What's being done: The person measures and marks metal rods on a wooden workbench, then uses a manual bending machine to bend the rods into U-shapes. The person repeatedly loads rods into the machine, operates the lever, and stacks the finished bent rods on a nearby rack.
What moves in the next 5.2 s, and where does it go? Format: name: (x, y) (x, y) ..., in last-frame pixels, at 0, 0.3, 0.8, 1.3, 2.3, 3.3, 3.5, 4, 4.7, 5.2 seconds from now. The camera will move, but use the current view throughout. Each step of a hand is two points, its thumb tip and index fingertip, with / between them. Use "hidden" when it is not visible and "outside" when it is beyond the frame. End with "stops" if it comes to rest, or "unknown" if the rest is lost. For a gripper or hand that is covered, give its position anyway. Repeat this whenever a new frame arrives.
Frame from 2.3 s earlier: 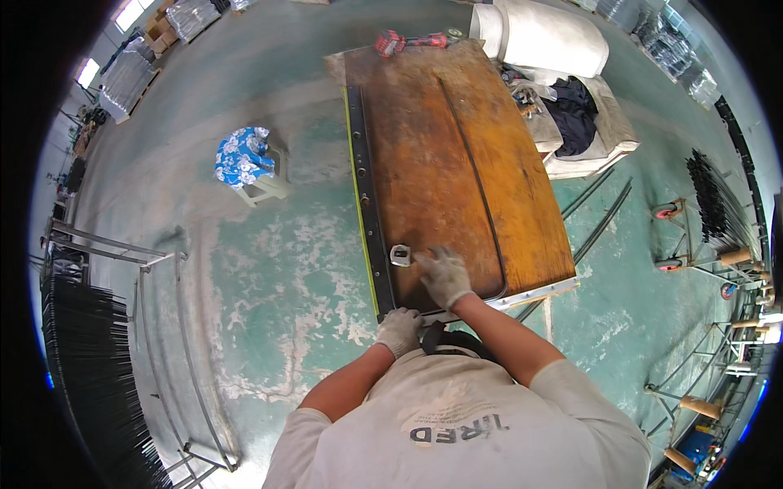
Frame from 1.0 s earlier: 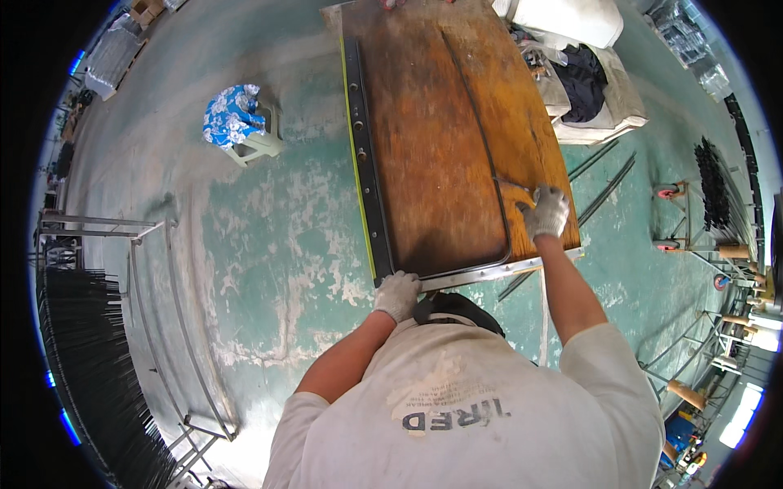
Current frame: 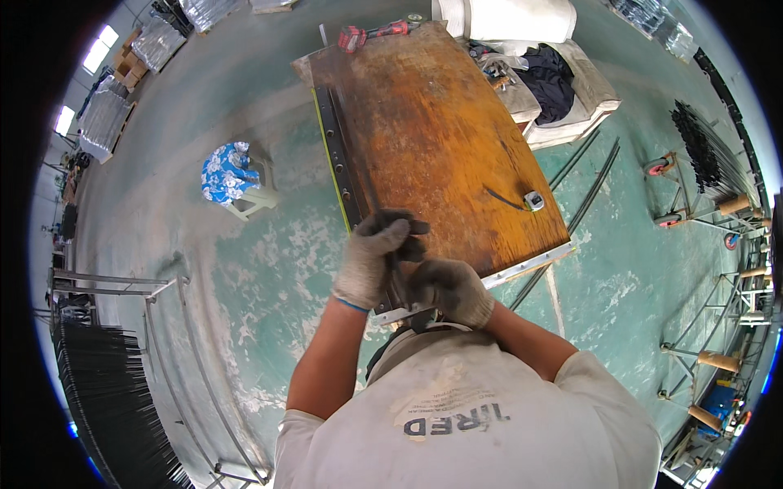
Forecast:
U-shaped metal rod: (398, 284) (396, 278) (472, 285) (445, 287) (441, 292) (441, 291) (443, 290) (451, 287) (401, 289) (439, 281)
left hand: (399, 225)/(411, 216) (401, 238)/(408, 235) (468, 251)/(458, 247) (405, 299)/(407, 297) (407, 329)/(407, 321) (414, 314)/(418, 304) (418, 316)/(418, 305) (417, 306)/(416, 301) (407, 234)/(399, 210) (386, 275)/(383, 269)
right hand: (418, 291)/(413, 276) (419, 261)/(413, 247) (511, 242)/(516, 223) (474, 276)/(475, 261) (454, 297)/(453, 293) (452, 300)/(448, 290) (450, 300)/(448, 290) (486, 263)/(495, 252) (417, 267)/(416, 264) (491, 221)/(493, 220)

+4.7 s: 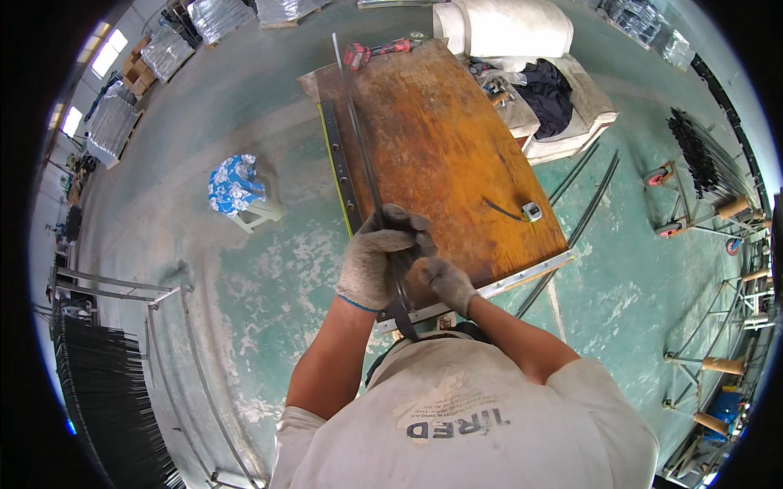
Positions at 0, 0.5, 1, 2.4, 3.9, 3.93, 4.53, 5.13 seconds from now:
U-shaped metal rod: (401, 293) (439, 290) (438, 300) (431, 302) outside outside outside outside
left hand: (406, 237)/(398, 214) (387, 283)/(384, 278) (403, 311)/(402, 303) (395, 285)/(393, 286) outside outside outside outside
right hand: (417, 275)/(417, 273) (490, 231)/(492, 231) (447, 315)/(440, 302) (487, 278)/(480, 278) outside outside outside outside

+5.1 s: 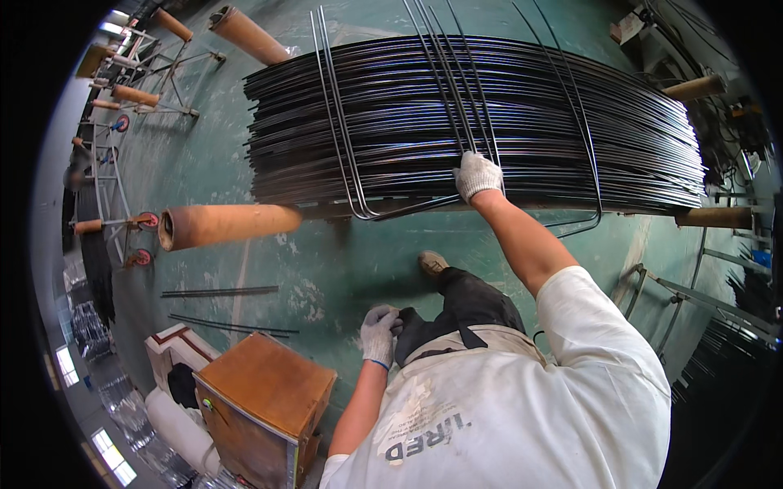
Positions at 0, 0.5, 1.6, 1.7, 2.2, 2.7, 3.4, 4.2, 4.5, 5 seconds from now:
U-shaped metal rod: (422, 207) (407, 213) (268, 432) (269, 427) (257, 426) (255, 435) (259, 433) (235, 467) (250, 477) (262, 430)
left hand: (394, 311)/(390, 307) (378, 313)/(374, 308) (278, 436)/(278, 430) (289, 437)/(290, 433) (287, 445)/(291, 444) (278, 423)/(277, 422) (280, 416)/(283, 418) (230, 464)/(231, 460) (249, 476)/(246, 475) (299, 432)/(302, 431)
right hand: (462, 167)/(467, 166) (461, 128)/(451, 137) (210, 379)/(219, 381) (216, 385)/(224, 386) (230, 404)/(232, 400) (259, 417)/(260, 418) (260, 417)/(260, 419) (244, 457)/(244, 459) (252, 454)/(254, 460) (266, 415)/(268, 420)

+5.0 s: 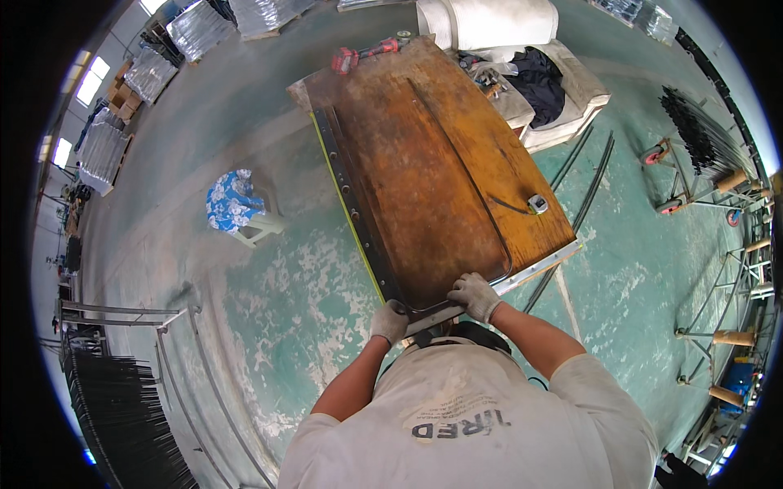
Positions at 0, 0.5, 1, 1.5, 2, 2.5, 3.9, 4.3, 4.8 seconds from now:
U-shaped metal rod: (449, 300) (448, 302) (452, 299) (457, 302) (459, 305) (480, 431) outside hidden hidden
left hand: (403, 313)/(400, 307) (422, 315)/(421, 310) (418, 325)/(419, 320) (410, 332)/(408, 329) (396, 315)/(397, 311) (463, 346)/(466, 342) outside outside outside
right hand: (457, 303)/(449, 296) (451, 319)/(442, 306) (450, 316)/(444, 305) (500, 262)/(501, 250) (501, 252)/(497, 255) (547, 474)/(536, 461) outside outside outside

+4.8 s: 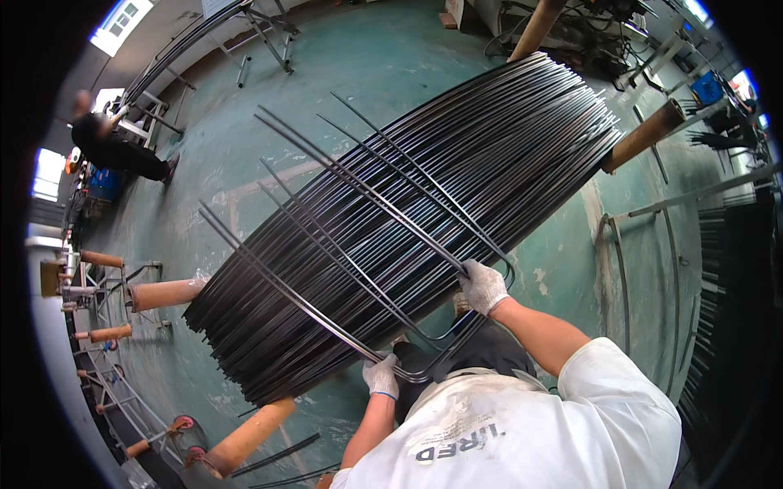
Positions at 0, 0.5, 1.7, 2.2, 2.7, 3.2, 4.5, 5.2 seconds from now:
bundle of U-shaped metal rods: (453, 350) (477, 323) (656, 327) (723, 283) (705, 170) (698, 129) (732, 100) hidden
left hand: (392, 354)/(386, 353) (414, 328)/(405, 332) (585, 220)/(583, 220) (694, 199)/(690, 197) (683, 186)/(686, 188) (670, 150)/(676, 153) (658, 90)/(659, 94) (657, 82)/(654, 84)
right hand: (459, 276)/(462, 269) (493, 258)/(500, 244) (697, 324)/(699, 292) (773, 294)/(768, 242) (723, 166)/(723, 168) (711, 116)/(710, 122) (741, 110)/(742, 109) (695, 69)/(695, 66)

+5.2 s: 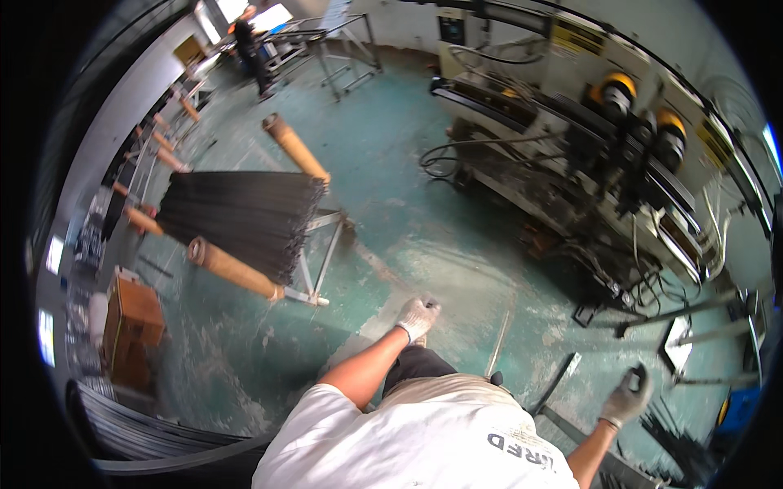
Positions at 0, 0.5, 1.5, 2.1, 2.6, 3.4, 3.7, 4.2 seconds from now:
bundle of straight metal rods: hidden hidden (241, 195) (235, 194) (240, 189) (323, 194) (415, 153) (502, 101)
left hand: (437, 305)/(434, 304) (225, 226)/(219, 225) (218, 240)/(215, 241) (216, 235)/(214, 238) (223, 217)/(222, 217) (299, 170)/(302, 172) (306, 92)/(311, 93) (420, 38)/(432, 41)
right hand: (634, 373)/(642, 368) (426, 261)/(428, 255) (290, 215)/(296, 208) (292, 212)/(297, 211) (296, 218)/(309, 215) (487, 238)/(490, 235) (589, 256)/(600, 250) (603, 188)/(602, 187)

